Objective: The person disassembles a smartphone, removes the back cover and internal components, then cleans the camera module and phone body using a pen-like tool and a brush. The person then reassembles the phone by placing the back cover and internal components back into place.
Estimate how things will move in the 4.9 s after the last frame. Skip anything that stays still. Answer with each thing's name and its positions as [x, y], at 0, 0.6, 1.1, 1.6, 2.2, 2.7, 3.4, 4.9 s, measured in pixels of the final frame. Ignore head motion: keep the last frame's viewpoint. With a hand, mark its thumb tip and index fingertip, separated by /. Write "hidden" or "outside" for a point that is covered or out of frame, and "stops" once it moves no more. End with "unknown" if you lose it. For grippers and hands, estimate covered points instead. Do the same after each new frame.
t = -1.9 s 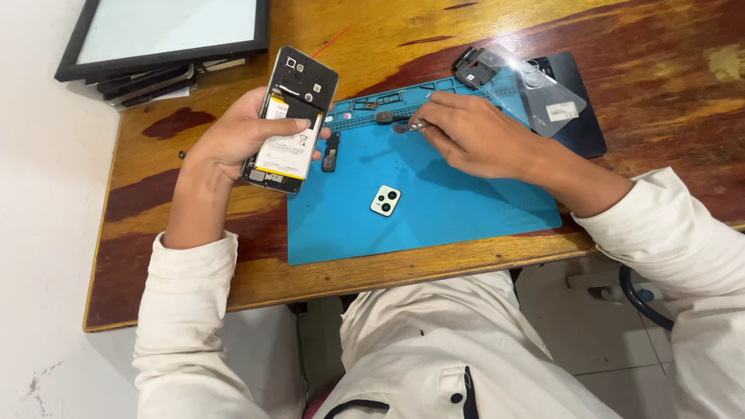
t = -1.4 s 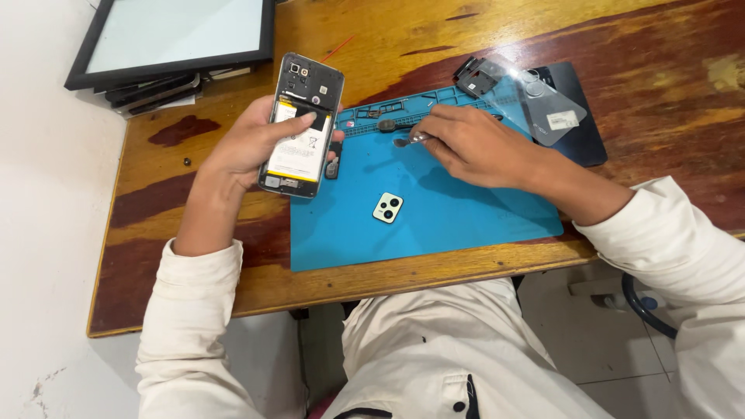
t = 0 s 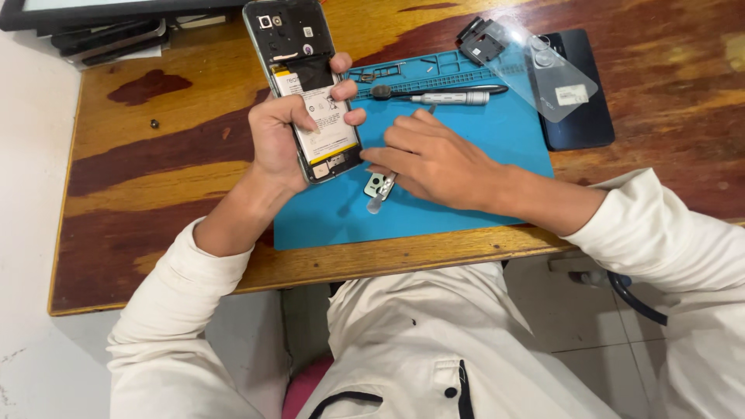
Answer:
opened smartphone with exposed battery: [304, 88] [259, 67] [214, 44] [204, 48] [211, 48] [203, 43] [242, 49] [281, 64]
metal pry tool: [388, 183] [351, 121] [346, 151] [316, 115] [332, 180] [307, 153] [363, 103] [373, 84]
small black speaker module: [321, 130] [321, 130] [321, 130] [322, 128] [308, 179] [296, 148] [345, 110] [359, 113]
left hand: [307, 122]/[329, 52] [274, 102]/[272, 11] [223, 47]/outside [208, 30]/outside [206, 21]/[197, 39] [211, 37]/outside [258, 67]/[248, 5] [274, 88]/[304, 30]
right hand: [378, 179]/[363, 157] [344, 142]/[343, 127] [351, 159]/[343, 152] [311, 138]/[298, 129] [325, 187]/[322, 175] [309, 156]/[300, 147] [356, 118]/[348, 109] [358, 108]/[360, 99]

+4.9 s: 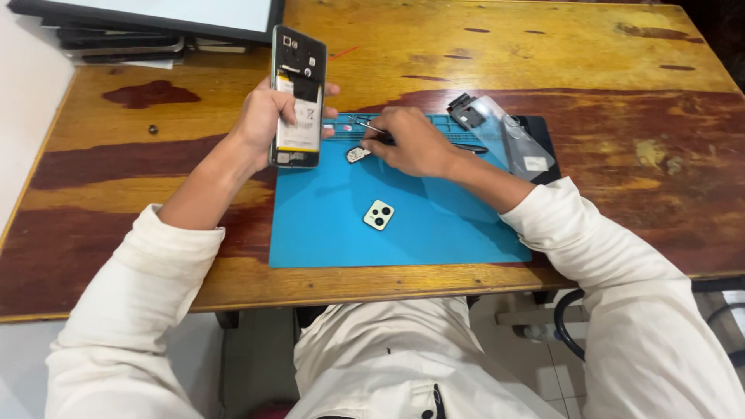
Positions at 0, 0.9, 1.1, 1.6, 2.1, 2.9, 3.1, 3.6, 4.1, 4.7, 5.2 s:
opened smartphone with exposed battery: [298, 98] [322, 117] [319, 121] [328, 134] [266, 84] [294, 96] [296, 98] [332, 122] [346, 154] [352, 171] [348, 174]
metal pry tool: [377, 129] [392, 208] [375, 222] [377, 226] [364, 141] [363, 146] [363, 148] [390, 130] [436, 110] [423, 118] [413, 114]
left hand: [289, 117]/[322, 74] [312, 134]/[350, 100] [307, 138]/[344, 98] [328, 148]/[350, 116] [266, 85]/[278, 59] [283, 114]/[322, 54] [304, 111]/[324, 59] [346, 123]/[364, 93] [358, 153]/[378, 116] [360, 170]/[389, 136] [358, 166]/[375, 148]
right hand: [361, 147]/[363, 140] [396, 201]/[365, 188] [379, 216]/[346, 204] [348, 212]/[345, 194] [358, 149]/[357, 140] [340, 165]/[361, 163] [339, 168]/[364, 165] [405, 135]/[401, 129] [421, 117]/[410, 106] [407, 121]/[395, 116] [399, 114]/[387, 117]

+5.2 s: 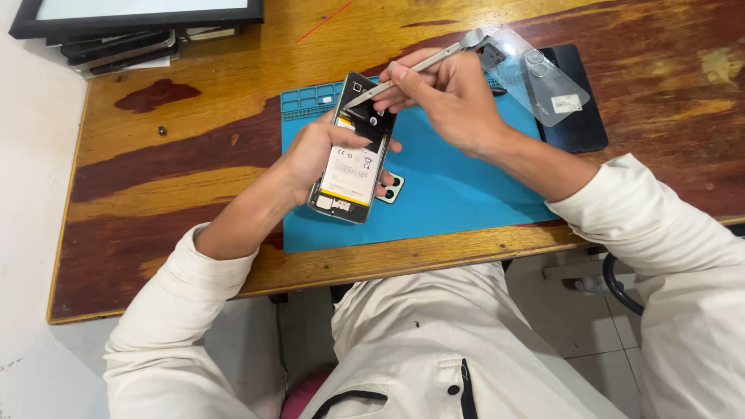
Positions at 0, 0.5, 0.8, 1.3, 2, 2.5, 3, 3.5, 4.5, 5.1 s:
metal pry tool: [413, 70] [402, 82] [401, 86] [425, 58] [372, 115] [370, 121] [370, 112] [442, 47] [414, 72] [402, 69]
left hand: [362, 138]/[379, 114] [363, 131]/[387, 129] [364, 132]/[380, 116] [366, 135]/[378, 113] [370, 150]/[376, 101] [365, 154]/[366, 99] [361, 156]/[375, 110] [348, 148]/[378, 119] stops
right hand: [397, 73]/[385, 78] [395, 73]/[377, 92] [395, 75]/[376, 96] [417, 45]/[398, 64] [369, 120]/[357, 109] [364, 126]/[355, 110] [365, 119]/[357, 108] [410, 51]/[397, 49] [392, 84]/[379, 90] [389, 56]/[371, 83]

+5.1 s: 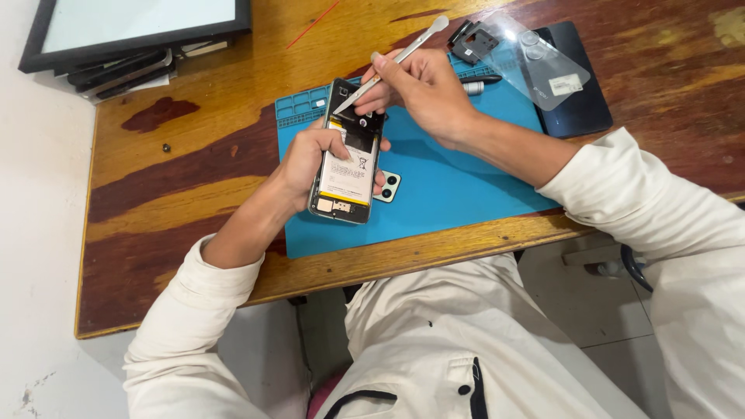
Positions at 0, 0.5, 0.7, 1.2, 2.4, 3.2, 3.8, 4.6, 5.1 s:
opened smartphone with exposed battery: [347, 151] [349, 148] [351, 150] [351, 152] [333, 140] [330, 139] [333, 141] [329, 136] [328, 133]
metal pry tool: [391, 65] [388, 76] [398, 36] [353, 108] [353, 13] [354, 26] [354, 31] [353, 40] [353, 61]
left hand: [341, 151]/[372, 118] [346, 148]/[370, 120] [349, 147]/[378, 126] [350, 148]/[375, 128] [317, 135]/[367, 111] [312, 136]/[370, 114] [319, 138]/[370, 116] [316, 130]/[357, 120] [323, 133]/[345, 109]
right hand: [376, 54]/[362, 82] [381, 53]/[361, 84] [375, 45]/[364, 67] [347, 120]/[343, 114] [339, 17]/[334, 37] [343, 16]/[340, 45] [343, 22]/[338, 51] [332, 24]/[320, 59] [337, 31]/[321, 64]

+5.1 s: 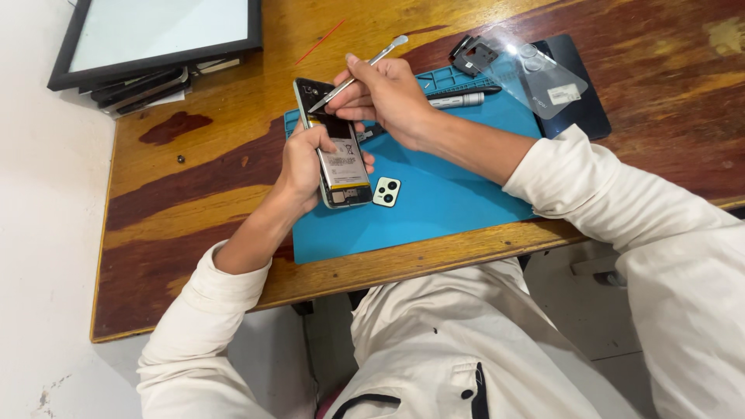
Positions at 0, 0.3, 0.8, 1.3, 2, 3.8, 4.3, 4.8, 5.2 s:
opened smartphone with exposed battery: [334, 143] [335, 142] [338, 142] [317, 128] [287, 107] hidden [221, 87] stops
metal pry tool: [357, 74] [363, 49] [329, 105] [340, 79] [352, 111] [328, 166] [356, 103] [374, 113] [339, 117]
small black speaker module: [371, 133] [371, 133] [371, 133] [371, 133] [354, 138] hidden [365, 134] [365, 134] [365, 140]
left hand: [329, 143]/[350, 120] [330, 142]/[347, 116] [332, 145]/[344, 113] [316, 131]/[322, 102] [281, 105]/[319, 82] unknown
right hand: [343, 47]/[328, 78] [349, 4]/[339, 53] [323, 117]/[318, 106] [338, 112]/[337, 104] [355, 134]/[357, 121] [327, 172]/[335, 157] [351, 121]/[361, 112] [376, 140]/[375, 124] [337, 144]/[347, 127]

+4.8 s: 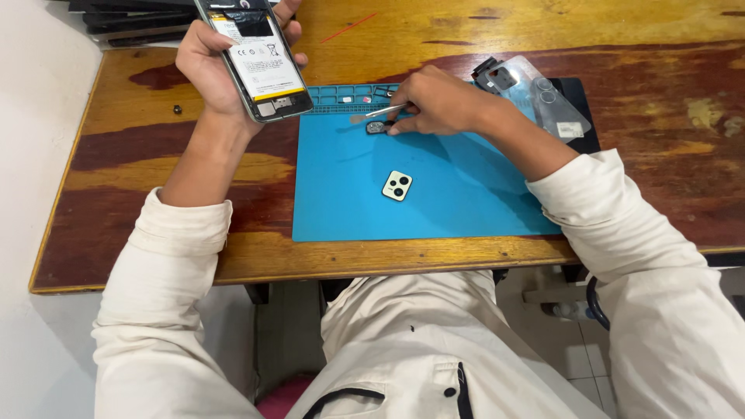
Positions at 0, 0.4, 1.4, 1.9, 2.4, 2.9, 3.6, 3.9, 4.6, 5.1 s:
opened smartphone with exposed battery: [253, 41] [246, 42] [276, 61] [317, 88] [330, 94] [358, 82] [328, 112] [347, 121] [347, 111] [354, 97]
metal pry tool: [393, 108] [359, 104] [374, 116] [419, 68] [413, 76] [409, 85] [371, 111] [374, 113] [368, 124] [383, 106]
small black speaker module: [384, 126] [382, 132] [339, 119] hidden hidden hidden hidden hidden hidden hidden
left hand: [224, 29]/outside [215, 29]/[259, 3] [246, 49]/[294, 5] [283, 97]/[369, 29] [329, 88]/[372, 42] [332, 62]/[361, 64] [292, 55]/[323, 101] [325, 68]/[356, 111] [319, 57]/[353, 99] [333, 58]/[361, 92]
right hand: [391, 135]/[391, 119] [352, 130]/[364, 116] [383, 123]/[379, 114] [436, 70]/[437, 64] [422, 65]/[414, 55] [383, 99]/[375, 113] [374, 114]/[366, 119] [373, 116]/[362, 114] [366, 141]/[368, 132] [373, 200]/[376, 100]

